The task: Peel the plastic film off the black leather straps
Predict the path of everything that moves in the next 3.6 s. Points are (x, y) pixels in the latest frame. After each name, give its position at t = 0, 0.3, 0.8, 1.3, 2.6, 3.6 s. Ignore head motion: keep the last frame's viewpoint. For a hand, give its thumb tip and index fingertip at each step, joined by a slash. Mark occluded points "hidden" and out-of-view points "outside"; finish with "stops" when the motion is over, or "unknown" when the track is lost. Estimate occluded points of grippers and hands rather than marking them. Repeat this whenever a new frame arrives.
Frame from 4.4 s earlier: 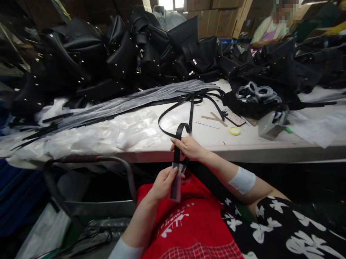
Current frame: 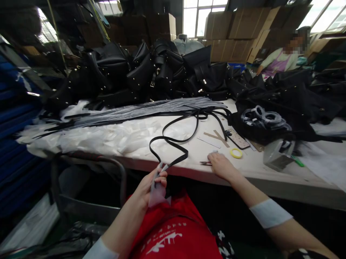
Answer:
translucent plastic strap sleeves: (158, 190) (160, 188) (163, 192) (164, 193) (165, 192) (167, 193)
small thread snips: (206, 163) (196, 168) (183, 169) stops
left hand: (161, 168)/(161, 170) (163, 166)/(162, 169) (166, 169)/(167, 174) (166, 169)/(168, 174) (168, 170)/(169, 174) (169, 170)/(171, 176)
right hand: (214, 163)/(210, 160) (198, 169)/(195, 169) (180, 172)/(187, 181) (181, 170)/(191, 180) (181, 170)/(189, 177) (182, 172)/(192, 180)

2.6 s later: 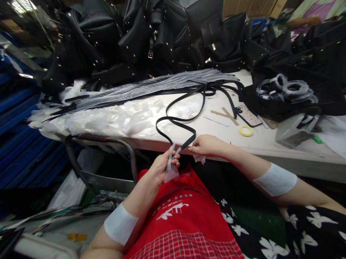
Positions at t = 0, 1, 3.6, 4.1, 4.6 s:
black leather straps: (172, 119) (174, 119) hidden (185, 112) (182, 130)
translucent plastic strap sleeves: (171, 168) (173, 169) hidden (170, 163) (160, 169)
right hand: (187, 148)/(195, 155) (187, 150)/(197, 158) (330, 99)/(325, 101) (236, 125)/(233, 127) (176, 139)/(171, 133)

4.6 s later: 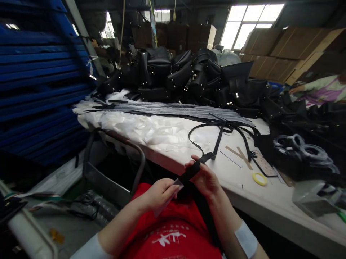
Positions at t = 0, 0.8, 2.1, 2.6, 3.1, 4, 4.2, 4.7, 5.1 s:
black leather straps: (204, 158) (181, 145) (209, 147) (207, 150) (206, 159) (210, 166) (222, 161) (248, 112) (246, 97)
translucent plastic strap sleeves: (174, 189) (151, 202) (183, 191) (183, 191) (184, 193) (192, 190) (195, 193) (200, 187) (195, 174)
left hand: (179, 185)/(175, 199) (166, 163)/(164, 168) (194, 165)/(195, 176) (192, 169)/(193, 180) (190, 178)/(190, 190) (199, 176)/(197, 190) (207, 176)/(204, 190) (259, 97)/(246, 134) (253, 74)/(243, 127)
right hand: (200, 164)/(194, 158) (192, 155)/(185, 156) (197, 149)/(190, 162) (195, 153)/(189, 166) (200, 155)/(190, 166) (202, 161)/(193, 164) (242, 122)/(237, 130) (268, 37)/(240, 82) unknown

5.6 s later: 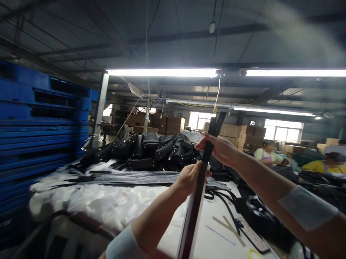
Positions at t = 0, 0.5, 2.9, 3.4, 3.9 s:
black leather straps: (203, 173) (203, 183) hidden hidden hidden
translucent white plastic film strips: hidden hidden hidden (137, 193) (160, 187)
left hand: (204, 159)/(209, 175) (208, 155)/(213, 172) (144, 204)/(140, 197) (140, 196)/(138, 199) (147, 172)/(147, 177)
right hand: (203, 132)/(200, 144) (207, 132)/(206, 131) (208, 204)/(206, 208) unknown

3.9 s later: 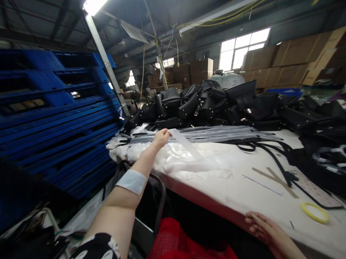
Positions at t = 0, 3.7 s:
translucent white plastic film strips: (187, 145) (165, 192)
left hand: (170, 132)/(172, 136) (164, 182)/(161, 182)

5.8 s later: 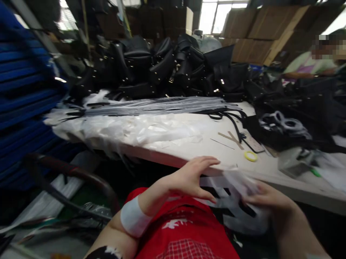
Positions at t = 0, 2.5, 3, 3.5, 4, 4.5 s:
translucent white plastic film strips: (238, 198) (200, 184) (204, 193) (180, 174) (181, 168) (183, 172)
left hand: (219, 205)/(224, 172) (207, 203)/(213, 198) (201, 191)/(211, 187) (183, 164)/(188, 168) (184, 165)/(189, 165) (182, 160)/(181, 161)
right hand: (224, 210)/(215, 206) (201, 179)/(200, 184) (194, 163)/(192, 170) (191, 174)/(188, 164) (181, 179)/(181, 183) (181, 179)/(180, 183)

